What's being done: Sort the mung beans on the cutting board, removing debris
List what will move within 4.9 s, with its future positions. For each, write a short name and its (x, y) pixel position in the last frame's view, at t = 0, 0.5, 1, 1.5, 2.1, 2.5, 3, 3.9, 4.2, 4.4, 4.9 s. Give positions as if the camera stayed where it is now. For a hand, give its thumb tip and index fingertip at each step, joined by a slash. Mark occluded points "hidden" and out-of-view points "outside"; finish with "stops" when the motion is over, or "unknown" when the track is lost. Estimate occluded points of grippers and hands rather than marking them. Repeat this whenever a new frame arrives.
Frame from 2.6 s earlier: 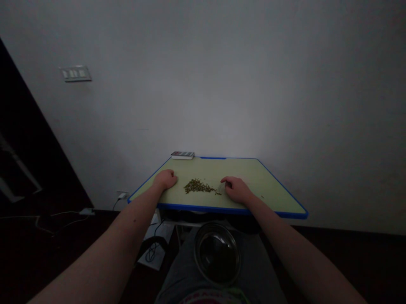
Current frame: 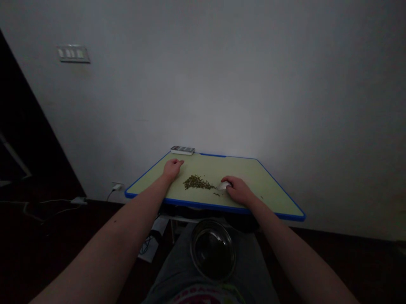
small clear plastic scraper: (223, 186) (223, 187) (214, 189) (215, 196) (216, 199) (209, 192) (212, 198) (226, 176) (226, 182) stops
small cluster of mung beans: (216, 194) (216, 194) (215, 195) (215, 202) hidden hidden hidden hidden hidden hidden hidden
left hand: (183, 161)/(179, 167) (184, 161)/(180, 167) (184, 162)/(180, 167) (185, 161)/(180, 167) (185, 161)/(180, 167) (186, 161)/(181, 167) (190, 157)/(184, 162) (195, 154)/(189, 159) (193, 155)/(187, 160) (194, 157)/(188, 162) (194, 159)/(188, 163)
right hand: (229, 187)/(221, 182) (229, 187)/(222, 182) (221, 188)/(212, 183) (223, 194)/(215, 190) (225, 198)/(216, 194) (217, 193)/(208, 188) (220, 195)/(211, 193) (231, 176)/(226, 174) (232, 183)/(228, 180) (231, 185)/(226, 182) (229, 186)/(223, 180)

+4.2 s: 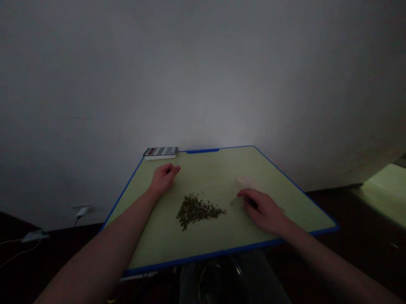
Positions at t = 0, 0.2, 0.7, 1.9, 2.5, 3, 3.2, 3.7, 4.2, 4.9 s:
small clear plastic scraper: (237, 203) (237, 208) (233, 205) (230, 205) (236, 203) (235, 210) (234, 212) (234, 204) (235, 214) (232, 210)
right hand: (247, 203)/(238, 197) (246, 209)/(237, 201) (243, 209)/(232, 199) (240, 208)/(229, 197) (245, 205)/(236, 198) (245, 212)/(234, 204) (245, 213)/(234, 205) (245, 205)/(235, 198) (245, 213)/(235, 206) (244, 212)/(234, 203)

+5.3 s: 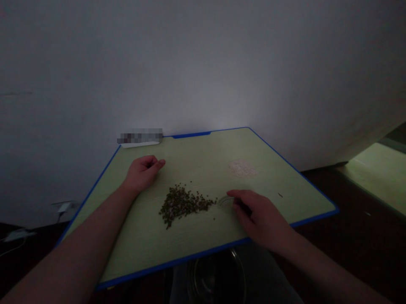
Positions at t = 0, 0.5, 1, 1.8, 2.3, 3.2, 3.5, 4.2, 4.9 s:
small clear plastic scraper: (225, 203) (239, 187) (233, 184) (200, 173) (179, 177) (222, 195) (225, 199) (223, 193) (226, 201)
right hand: (238, 204)/(227, 194) (247, 191)/(239, 180) (242, 186)/(234, 177) (209, 169)/(199, 167) (188, 173)/(176, 174) (232, 191)/(222, 190) (236, 196)/(225, 195) (233, 190)/(225, 188) (237, 198)/(228, 197)

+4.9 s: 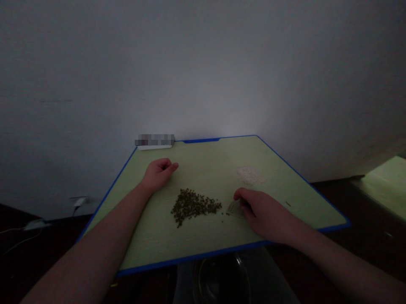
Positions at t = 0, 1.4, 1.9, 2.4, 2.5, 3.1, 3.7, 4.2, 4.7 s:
small clear plastic scraper: (234, 206) (228, 202) (230, 206) (225, 197) (227, 198) (228, 204) (231, 198) (228, 199) (227, 201)
right hand: (245, 203)/(236, 202) (238, 200)/(227, 196) (241, 204)/(231, 201) (236, 196)/(225, 193) (237, 198)/(226, 195) (239, 204)/(228, 201) (241, 198)/(233, 193) (238, 199)/(229, 193) (239, 201)/(229, 195)

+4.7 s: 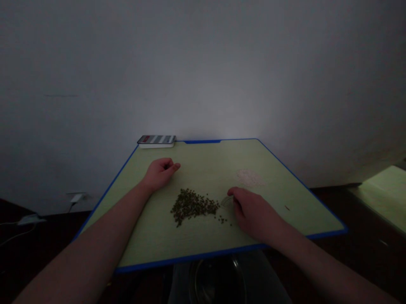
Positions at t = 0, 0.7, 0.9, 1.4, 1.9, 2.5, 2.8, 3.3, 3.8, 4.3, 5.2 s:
small clear plastic scraper: (227, 202) (224, 199) (227, 193) (224, 180) (215, 193) (227, 200) (227, 204) (232, 210) (231, 211) (228, 213) (234, 204)
right hand: (240, 203)/(229, 196) (236, 199)/(227, 193) (237, 193)/(229, 187) (232, 179)/(224, 176) (225, 191)/(216, 188) (235, 201)/(227, 195) (238, 205)/(227, 199) (243, 211)/(233, 205) (243, 214)/(232, 209) (240, 215)/(230, 209) (243, 206)/(236, 200)

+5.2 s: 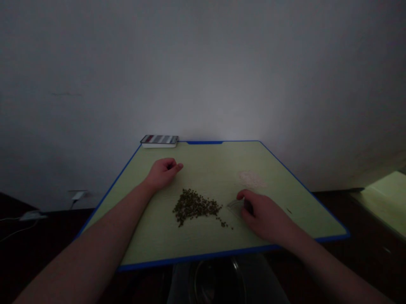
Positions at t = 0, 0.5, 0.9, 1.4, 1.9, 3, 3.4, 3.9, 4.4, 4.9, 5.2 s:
small clear plastic scraper: (235, 205) (233, 206) (247, 190) (232, 183) (227, 199) (226, 208) (234, 204) (228, 205) (232, 201) (227, 199) (223, 199)
right hand: (244, 208)/(238, 201) (241, 209)/(234, 201) (252, 192)/(248, 186) (240, 184)/(232, 179) (237, 196)/(224, 195) (236, 208)/(226, 203) (243, 205)/(235, 199) (238, 207)/(229, 201) (241, 203)/(233, 197) (235, 201)/(229, 195) (231, 200)/(225, 194)

